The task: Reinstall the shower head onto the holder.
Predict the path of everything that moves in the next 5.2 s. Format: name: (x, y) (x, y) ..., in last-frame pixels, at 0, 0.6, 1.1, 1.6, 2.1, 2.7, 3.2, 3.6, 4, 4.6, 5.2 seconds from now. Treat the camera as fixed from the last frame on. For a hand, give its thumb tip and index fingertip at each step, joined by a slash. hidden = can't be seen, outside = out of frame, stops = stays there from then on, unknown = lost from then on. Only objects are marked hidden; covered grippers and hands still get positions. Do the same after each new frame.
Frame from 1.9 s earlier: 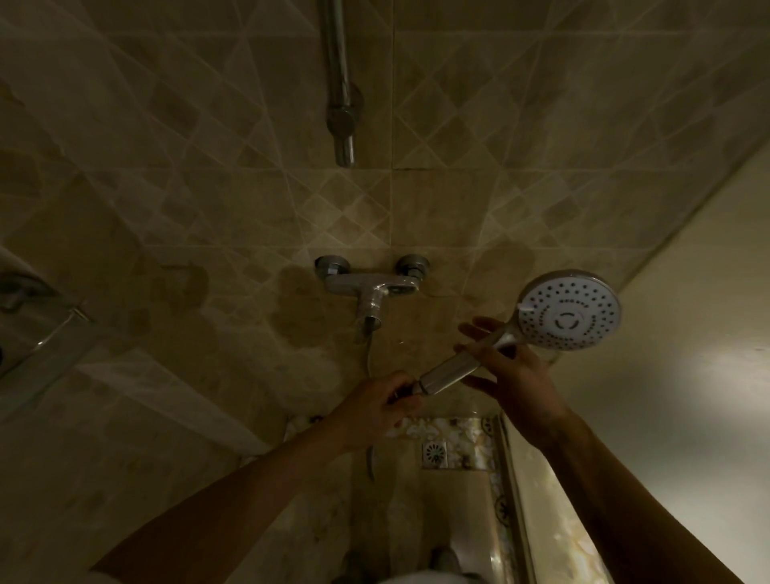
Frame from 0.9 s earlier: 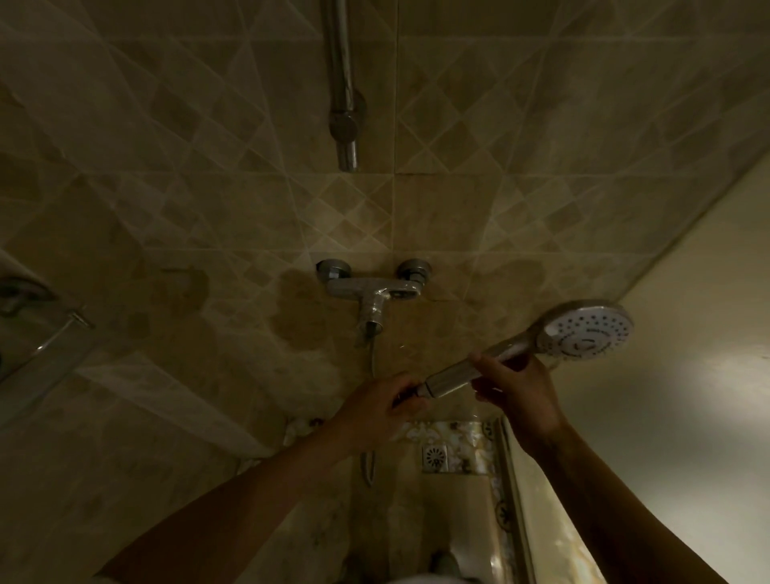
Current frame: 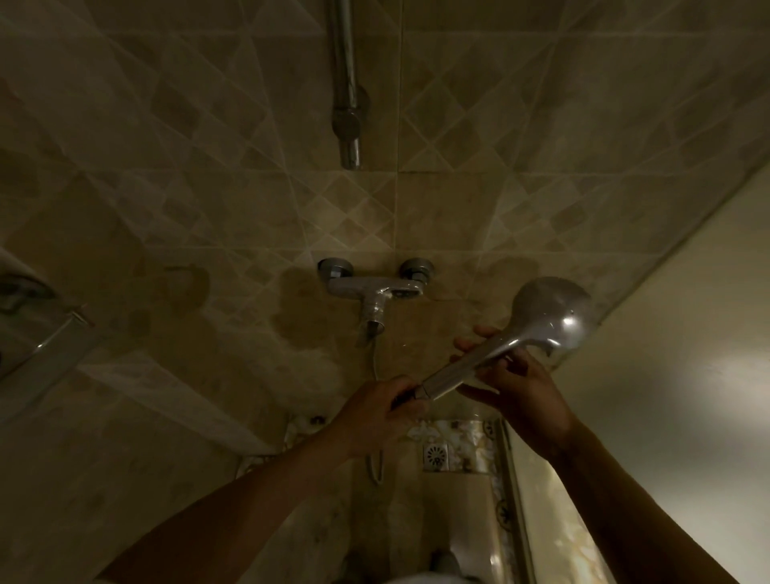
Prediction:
chrome handheld shower head: (532, 326) (556, 346) (550, 337) (545, 335) (539, 325) (495, 306) (488, 341) (547, 374) (583, 393) (603, 405) (561, 420)
flexible metal shower hose: (378, 479) (374, 482) (378, 484) (373, 492) (392, 380) (394, 495) (435, 473) (428, 493) (430, 515) (472, 482) (377, 508)
chrome faucet lever: (372, 320) (372, 320) (372, 320) (372, 320) (372, 320) (372, 320) (363, 325) (362, 322) (368, 321) (372, 320) (354, 318)
left hand: (428, 400)/(424, 401) (427, 402)/(422, 403) (425, 403)/(423, 402) (448, 441)/(429, 443) (442, 417)/(433, 432) (484, 445)/(473, 435) (383, 337)/(365, 334) (381, 320)/(374, 332) (380, 317)/(379, 330) (379, 315)/(377, 326) (384, 316)/(381, 335)
right hand: (478, 371)/(472, 339) (475, 362)/(475, 356) (473, 369)/(471, 352) (460, 375)/(455, 354) (486, 327)/(489, 356) (446, 351)/(453, 359) (490, 364)/(479, 391) (557, 392)/(532, 428) (599, 407)/(576, 445) (620, 414)/(600, 464) (580, 432)/(546, 476)

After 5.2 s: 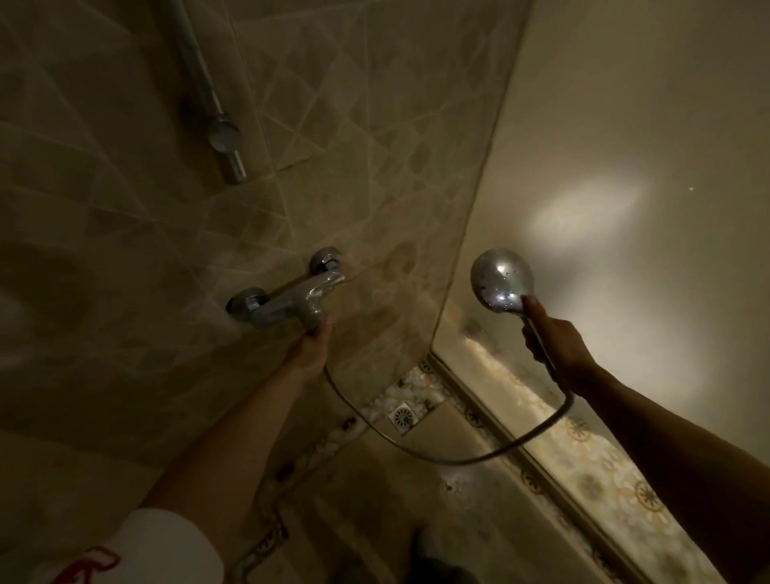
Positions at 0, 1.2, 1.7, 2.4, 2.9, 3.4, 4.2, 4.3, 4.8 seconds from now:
chrome handheld shower head: (510, 297) (529, 285) (528, 284) (524, 284) (515, 277) (511, 277) (416, 239) (397, 227) (413, 176)
flexible metal shower hose: (433, 460) (451, 433) (445, 417) (449, 407) (450, 409) (440, 407) (372, 454) (366, 454) (468, 381)
left hand: (330, 312)/(330, 335) (328, 303)/(333, 335) (327, 309)/(335, 336) (326, 309)/(333, 331) (331, 314)/(336, 341) (330, 318)/(329, 335) (308, 276)/(310, 256) (319, 257)/(317, 213) (398, 183)/(396, 119)
right hand: (527, 295)/(522, 341) (544, 284)/(528, 323) (554, 274)/(515, 308) (543, 274)/(515, 308) (535, 267)/(510, 302) (529, 270)/(504, 302) (436, 232)/(421, 281) (418, 223)/(406, 269) (434, 159)/(418, 202)

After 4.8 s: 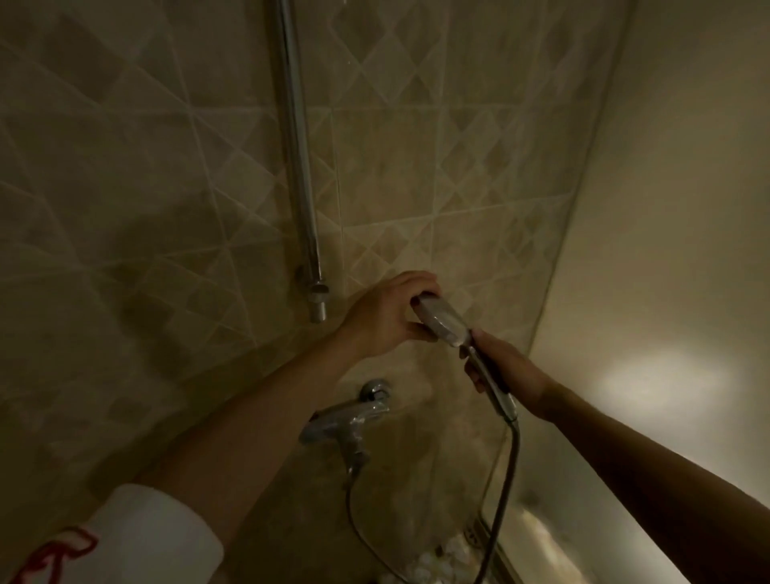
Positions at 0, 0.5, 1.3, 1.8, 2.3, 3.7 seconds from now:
chrome handheld shower head: (454, 334) (473, 200) outside outside hidden hidden
flexible metal shower hose: (490, 549) (508, 383) (440, 127) (383, 45) hidden hidden
left hand: (440, 338)/(443, 291) (489, 188)/(476, 149) outside unknown
right hand: (472, 322)/(458, 354) (469, 250)/(457, 216) outside outside unknown

